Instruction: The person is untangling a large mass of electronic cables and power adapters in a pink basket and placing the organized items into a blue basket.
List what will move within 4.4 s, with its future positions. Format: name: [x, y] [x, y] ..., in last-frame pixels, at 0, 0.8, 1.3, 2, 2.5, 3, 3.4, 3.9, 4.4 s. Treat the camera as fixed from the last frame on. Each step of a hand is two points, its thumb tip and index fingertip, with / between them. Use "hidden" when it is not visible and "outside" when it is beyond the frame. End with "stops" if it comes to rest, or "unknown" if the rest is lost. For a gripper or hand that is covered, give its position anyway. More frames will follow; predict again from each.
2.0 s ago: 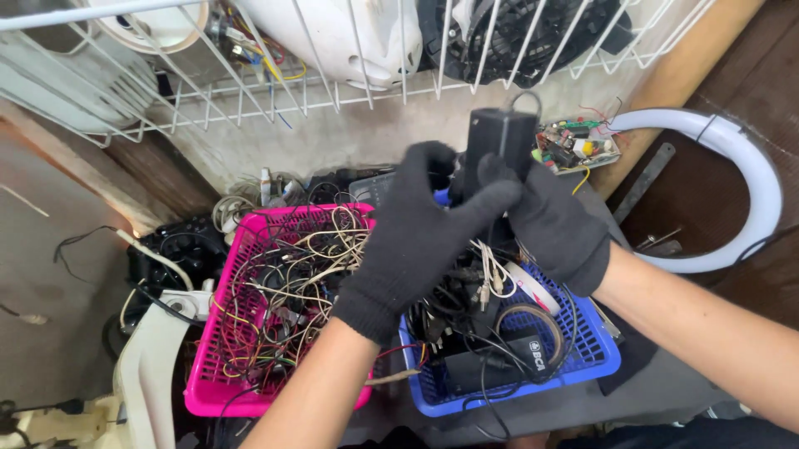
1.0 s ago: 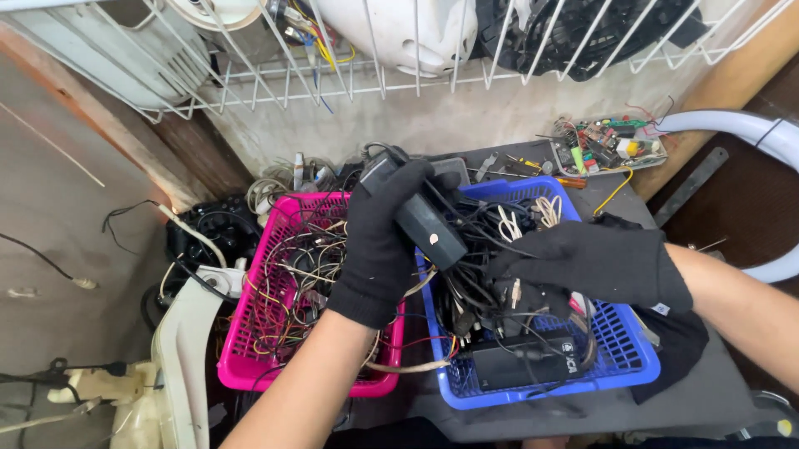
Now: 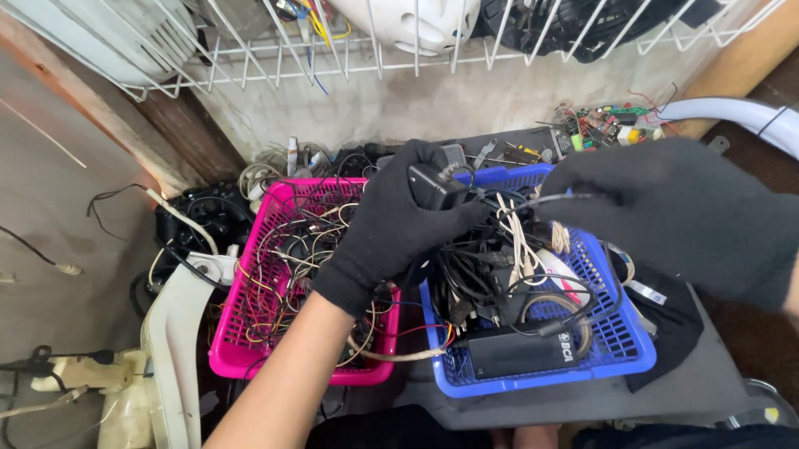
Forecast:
black power adapter with cord: [434, 206] [474, 246] [462, 254] [456, 265] stops
left hand: [486, 211]/[443, 176] [517, 235]/[505, 203] [512, 229]/[505, 213] [498, 212]/[483, 229] [482, 203]/[474, 227] [480, 196]/[475, 218] [479, 197]/[472, 223] [497, 230]/[472, 230] [503, 228]/[460, 209]
right hand: [550, 211]/[552, 205] [516, 166]/[542, 219] [505, 185]/[506, 225] [504, 195]/[491, 221] [496, 213]/[490, 224] [483, 232]/[492, 254] [483, 206]/[477, 205] [509, 193]/[538, 235] [508, 174]/[503, 218]

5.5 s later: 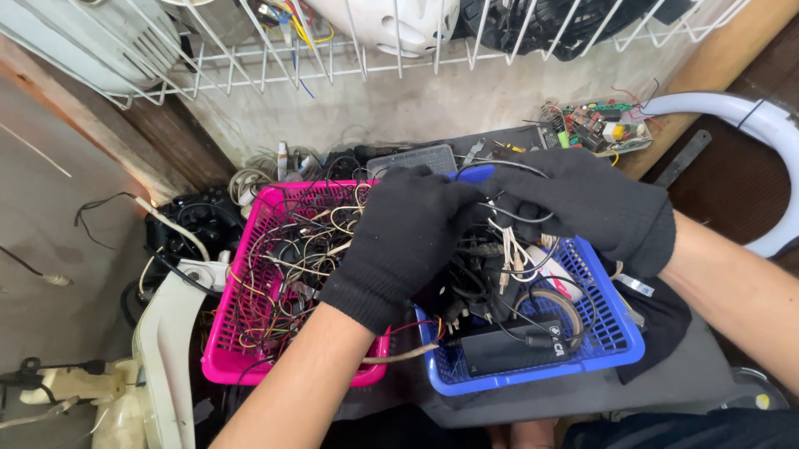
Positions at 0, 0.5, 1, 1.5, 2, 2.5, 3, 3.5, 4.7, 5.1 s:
black power adapter with cord: [447, 264] [434, 266] [438, 270] [445, 272] [477, 224] [456, 230] [435, 235] [441, 247] [449, 232] [428, 245]
left hand: [488, 216]/[482, 197] [469, 195]/[454, 180] [456, 196]/[465, 161] [468, 212]/[457, 194] [510, 192]/[496, 223] [455, 180]/[469, 199] [452, 189]/[454, 230] [457, 213]/[451, 258] [457, 196]/[440, 208] [419, 182]/[418, 201]
right hand: [496, 180]/[485, 200] [469, 232]/[444, 173] [476, 209]/[448, 147] [461, 225]/[439, 207] [472, 201]/[450, 178] [487, 199]/[436, 172] [546, 138]/[527, 197] [505, 169]/[484, 173] [458, 260]/[458, 242] [435, 262]/[419, 171]

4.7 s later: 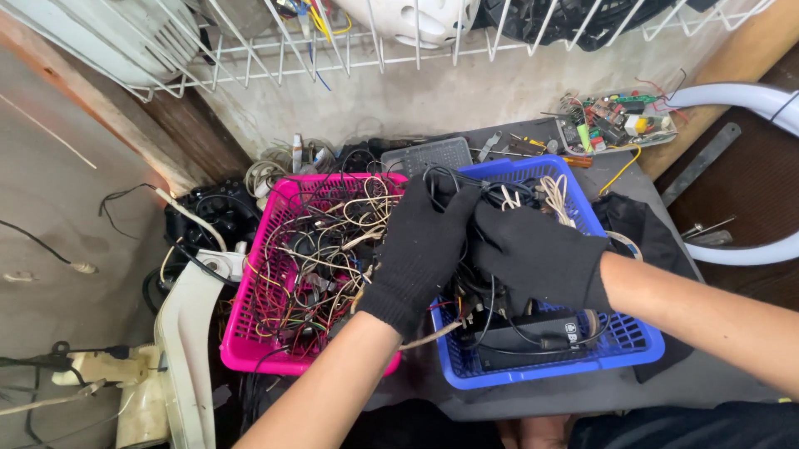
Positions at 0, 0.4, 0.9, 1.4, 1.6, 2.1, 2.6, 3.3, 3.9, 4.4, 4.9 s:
black power adapter with cord: [464, 224] [445, 238] [427, 241] [435, 236] [452, 230] [455, 227] [453, 224] [478, 198] [462, 192] [453, 204] [478, 212]
left hand: [474, 189]/[456, 200] [436, 175]/[435, 194] [410, 156]/[432, 177] [469, 202]/[453, 226] [500, 257]/[508, 239] [502, 233]/[480, 268] [476, 193]/[444, 260] [479, 147]/[492, 209] [478, 152]/[462, 176] [423, 153]/[437, 170] [487, 185]/[515, 143]
right hand: [474, 253]/[473, 235] [452, 255]/[436, 163] [483, 240]/[458, 208] [501, 213]/[507, 203] [487, 201]/[484, 202] [471, 174]/[478, 171] [484, 176]/[461, 175] [484, 219]/[469, 211] [483, 227]/[493, 231] [498, 223]/[459, 177] [517, 166]/[514, 145]

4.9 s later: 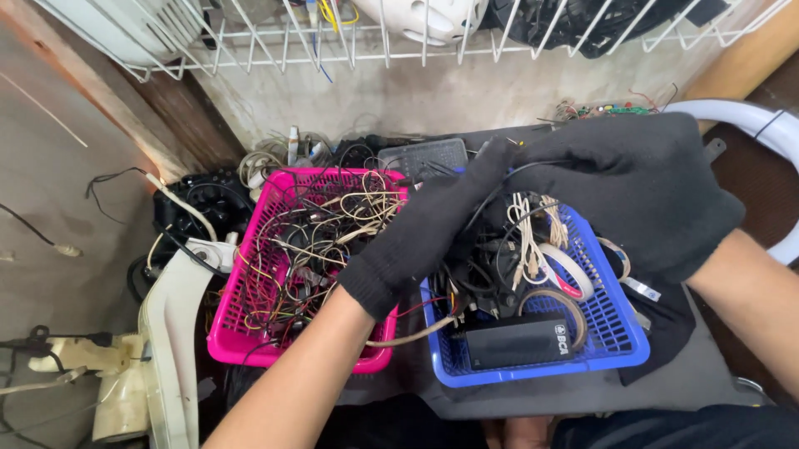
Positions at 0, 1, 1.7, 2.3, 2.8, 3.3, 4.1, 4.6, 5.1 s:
black power adapter with cord: [481, 210] [456, 207] [458, 205] [463, 199] [445, 180] [459, 186] [467, 208] [459, 207] [457, 210]
left hand: [492, 182]/[521, 144] [489, 191]/[497, 205] [444, 151]/[490, 192] [444, 141]/[456, 157] [434, 113]/[453, 159] [494, 159]/[496, 178] [484, 180]/[493, 213] [463, 167]/[471, 205] [463, 164]/[464, 212]
right hand: [522, 166]/[520, 145] [487, 189]/[455, 160] [482, 192]/[458, 161] [497, 167]/[490, 152] [457, 212]/[462, 231] [479, 215]/[480, 217] [502, 166]/[490, 128] [486, 196]/[460, 150] [482, 200]/[468, 191]

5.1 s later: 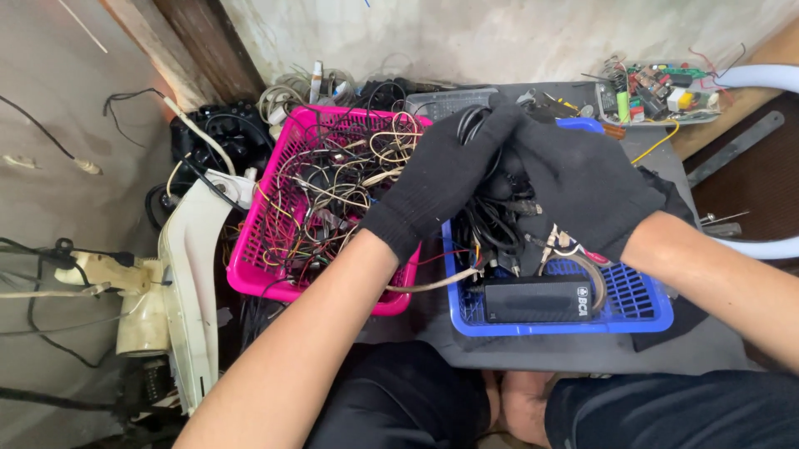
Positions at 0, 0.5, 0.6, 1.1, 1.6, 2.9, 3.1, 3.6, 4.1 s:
black power adapter with cord: [497, 160] [496, 158] [497, 158] [501, 159] [510, 145] [495, 140] [494, 158] [522, 147] [505, 137]
left hand: [516, 106]/[507, 161] [519, 109]/[509, 163] [522, 105]/[505, 170] [481, 79]/[517, 123] [482, 100]/[514, 127] [485, 157]/[469, 72] [517, 205]/[519, 87] [556, 130]/[520, 154] [520, 133]/[527, 109]
right hand: [524, 152]/[508, 142] [526, 153]/[499, 122] [524, 147]/[501, 113] [541, 132]/[530, 130] [663, 55]/[652, 68] [619, 189]/[586, 191] [633, 159]/[582, 156] [628, 98]/[585, 132] [718, 39]/[661, 78]

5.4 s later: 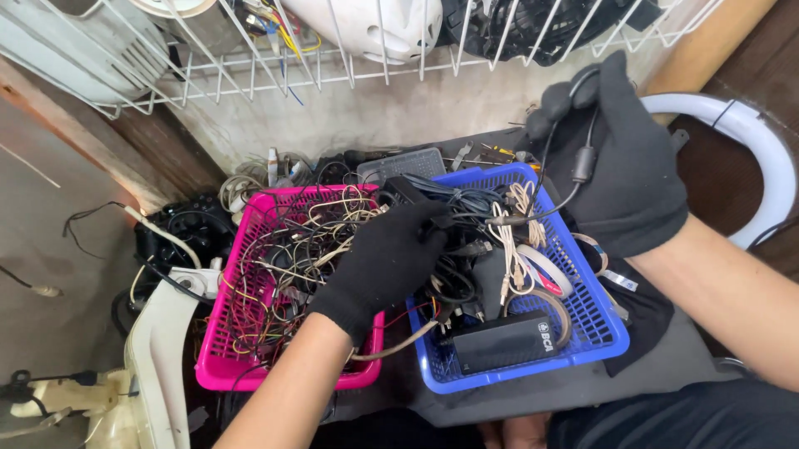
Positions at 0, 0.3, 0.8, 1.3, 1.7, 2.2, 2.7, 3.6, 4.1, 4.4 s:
black power adapter with cord: [412, 202] [410, 203] [413, 204] [411, 195] [416, 194] [419, 216] [437, 211] [433, 202] [433, 194] [425, 197]
left hand: [440, 235]/[446, 207] [540, 252]/[516, 190] [532, 233]/[514, 241] [492, 211]/[498, 210] [470, 178]/[465, 169] [405, 159]/[395, 191] [471, 199]/[448, 217] [389, 146]/[416, 183] [433, 143]/[434, 154] [443, 147]/[444, 152]
right hand: [616, 55]/[580, 102] [556, 97]/[532, 132] [537, 108]/[513, 134] [482, 182]/[442, 167] [436, 217]/[436, 205] [473, 189]/[456, 207] [477, 183]/[467, 196] [471, 164]/[450, 145] [450, 178]/[446, 191] [426, 225]/[418, 192]

